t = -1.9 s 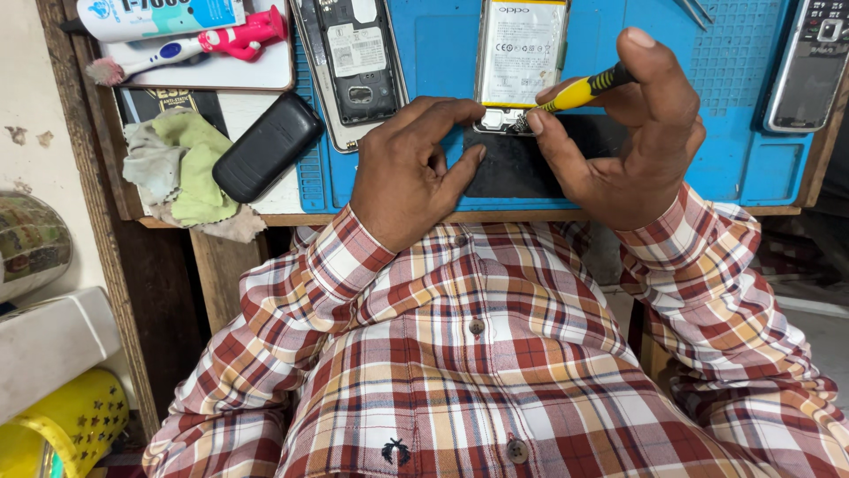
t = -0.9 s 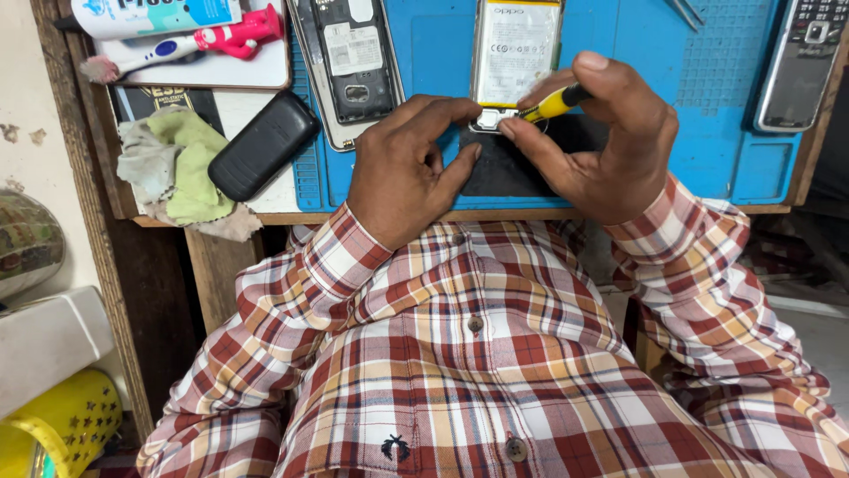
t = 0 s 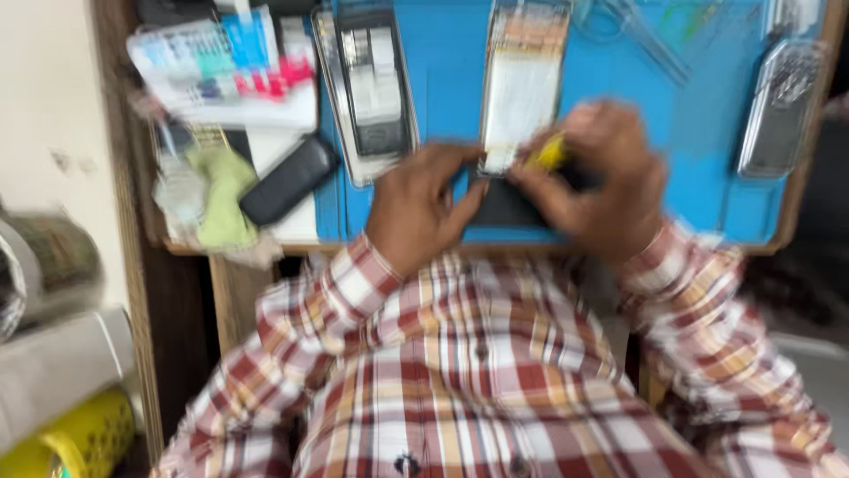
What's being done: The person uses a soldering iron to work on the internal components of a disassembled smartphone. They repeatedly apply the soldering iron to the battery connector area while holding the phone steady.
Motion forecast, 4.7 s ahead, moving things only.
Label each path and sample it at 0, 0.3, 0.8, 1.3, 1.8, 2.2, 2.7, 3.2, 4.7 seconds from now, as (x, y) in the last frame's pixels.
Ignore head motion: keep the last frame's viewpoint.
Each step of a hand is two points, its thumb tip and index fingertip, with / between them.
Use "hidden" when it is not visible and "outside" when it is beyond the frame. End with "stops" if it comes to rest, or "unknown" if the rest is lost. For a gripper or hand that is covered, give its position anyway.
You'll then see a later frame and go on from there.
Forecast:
yellow and black screwdriver: (550, 153) (541, 142) (535, 149) (526, 157) (524, 150) (535, 155) (554, 147) (548, 153) (548, 152)
right hand: (507, 162)/(549, 124) (514, 157)/(562, 106) (504, 167)/(547, 117) (504, 172)/(535, 126) (501, 164)/(536, 112) (510, 165)/(555, 120) (515, 171)/(578, 119) (511, 166)/(570, 118) (513, 152)/(583, 132)

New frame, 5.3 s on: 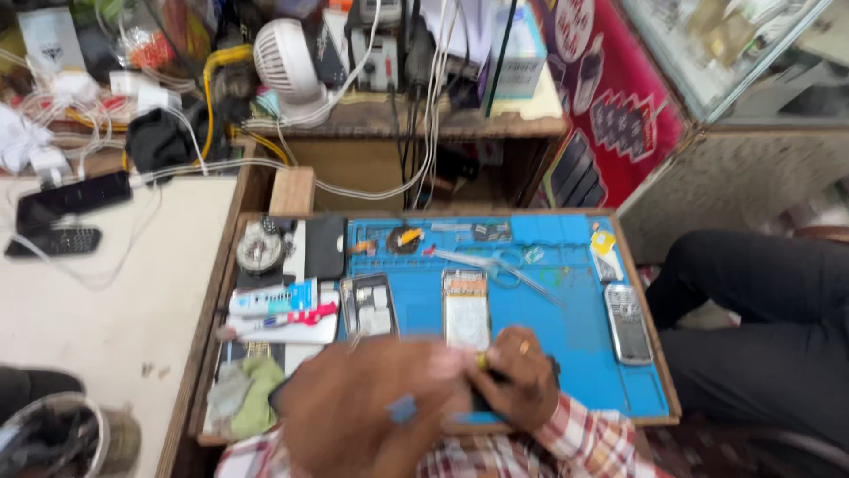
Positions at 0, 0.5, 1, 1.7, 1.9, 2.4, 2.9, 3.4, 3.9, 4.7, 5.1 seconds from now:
yellow and black screwdriver: (482, 360) (522, 335) (521, 332) (519, 337) (527, 335) (543, 355) (542, 355) (537, 379) (539, 372) (529, 370) (506, 353)
left hand: (442, 386)/(436, 351) (453, 389)/(452, 357) (470, 389)/(468, 371) (463, 383)/(463, 374) (457, 380)/(456, 374) (449, 379)/(461, 377) (451, 382)/(463, 380) (452, 380)/(459, 379) (452, 381)/(460, 377) (452, 377)/(461, 374) (421, 366)/(428, 343)
right hand: (463, 367)/(491, 350) (498, 354)/(544, 312) (499, 343)/(545, 302) (499, 347)/(541, 309) (505, 342)/(556, 305) (517, 357)/(576, 328) (517, 359)/(572, 325) (503, 378)/(559, 355) (510, 369)/(573, 352) (508, 372)/(570, 354) (492, 363)/(521, 326)

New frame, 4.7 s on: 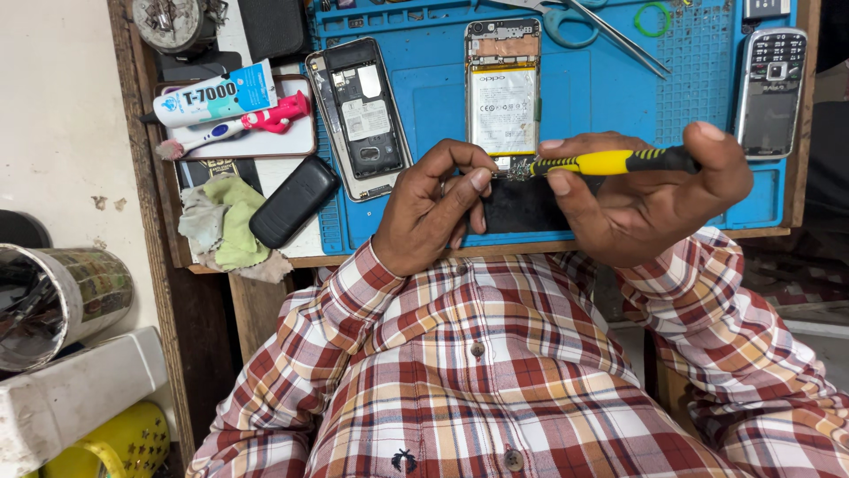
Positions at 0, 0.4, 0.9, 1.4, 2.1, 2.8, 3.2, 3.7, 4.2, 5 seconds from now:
yellow and black screwdriver: (601, 162) (562, 138) (531, 141) (518, 149) (504, 148) (507, 146) (500, 155) (505, 148) (507, 163) (517, 148)
left hand: (479, 175)/(492, 170) (436, 162)/(445, 130) (425, 157)/(433, 120) (426, 157)/(435, 120) (427, 158)/(433, 119) (430, 159)/(433, 117) stops
right hand: (562, 165)/(689, 134) (537, 154)/(600, 92) (513, 153)/(568, 100) (502, 157)/(550, 108) (481, 165)/(513, 115) (484, 163)/(512, 107) (479, 169)/(505, 129) (491, 169)/(522, 112) (491, 184)/(514, 131) (501, 179)/(535, 123)

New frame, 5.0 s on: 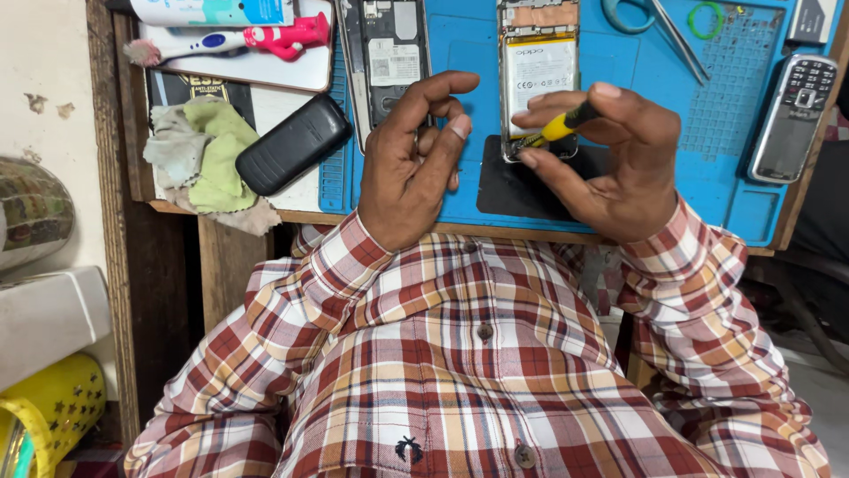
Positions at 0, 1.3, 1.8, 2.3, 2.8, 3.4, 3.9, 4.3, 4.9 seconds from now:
yellow and black screwdriver: (558, 127) (570, 121) (552, 130) (654, 65) (675, 57) (656, 61) (611, 86) (611, 107) (605, 121)
left hand: (463, 124)/(470, 78) (458, 126)/(466, 79) (459, 127)/(467, 81) (457, 129)/(467, 85) (463, 144)/(466, 102) (496, 173)/(508, 151) (520, 197)/(521, 159) (506, 182)/(507, 162) (500, 170)/(498, 152)
right hand: (525, 159)/(598, 102) (527, 157)/(617, 81) (517, 151)/(600, 100) (593, 108)/(761, 31) (665, 61)/outside (633, 81)/(701, 49) (590, 108)/(682, 14) (580, 125)/(689, 17) (557, 134)/(653, 64)

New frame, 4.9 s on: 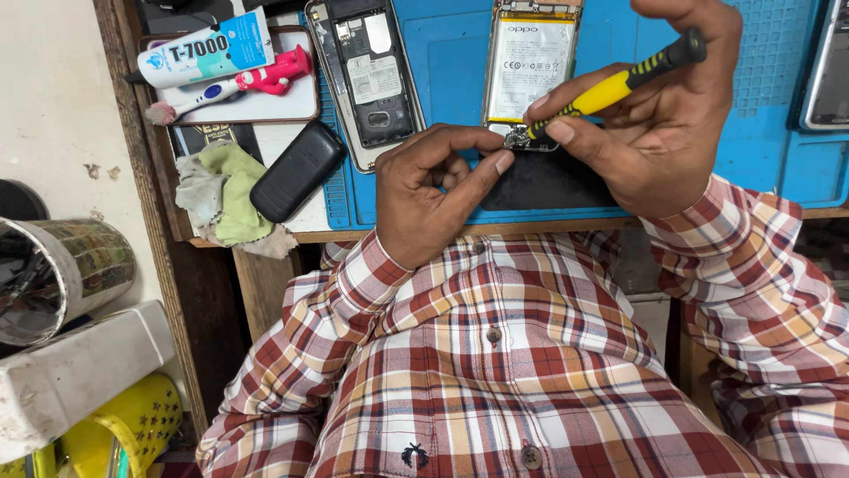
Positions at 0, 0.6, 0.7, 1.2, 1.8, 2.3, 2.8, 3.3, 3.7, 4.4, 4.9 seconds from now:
yellow and black screwdriver: (602, 94) (664, 64) (661, 68) (648, 77) (630, 102) (661, 94) (632, 97) (624, 107) (621, 121) (612, 128) (610, 112)
left hand: (502, 161)/(497, 144) (495, 158)/(496, 143) (495, 159)/(498, 145) (498, 159)/(498, 146) (498, 161)/(499, 145) (489, 156)/(484, 122) stops
right hand: (556, 116)/(644, 22) (603, 92)/outside (612, 91)/outside (605, 103)/outside (584, 124)/(718, 8) (618, 116)/(739, 31) (592, 120)/(697, 47) (588, 127)/(692, 57) (580, 137)/(674, 76) (574, 143)/(667, 86) (576, 142)/(665, 68)

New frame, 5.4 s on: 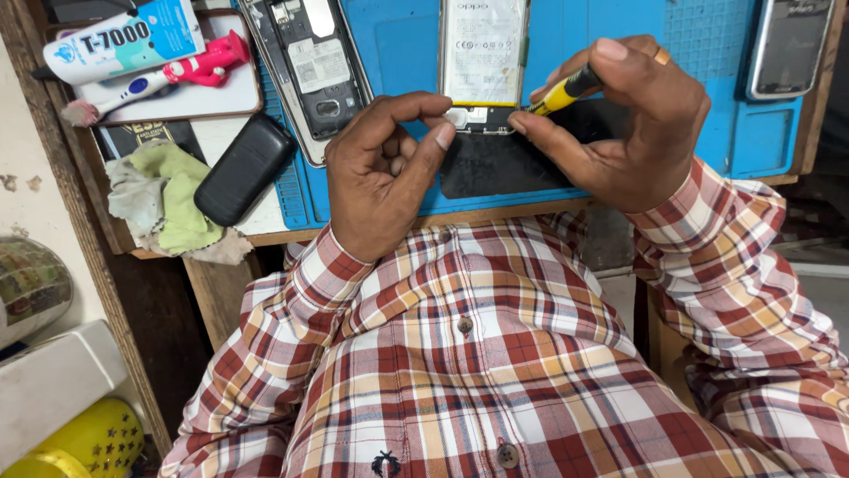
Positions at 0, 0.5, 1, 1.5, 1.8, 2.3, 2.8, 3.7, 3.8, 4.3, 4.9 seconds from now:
yellow and black screwdriver: (560, 94) (565, 85) (568, 96) (562, 88) (559, 90) (548, 88) (574, 72) (583, 49) (583, 52) (548, 88) (576, 60)
right hand: (533, 126)/(605, 37) (535, 120)/(607, 35) (535, 120)/(620, 46) (534, 121)/(603, 50) (525, 125)/(599, 47) (513, 120)/(582, 50) (527, 105)/(640, 14) (536, 85)/(640, 2) (538, 87)/outside (524, 107)/(580, 49) (535, 99)/(621, 9)

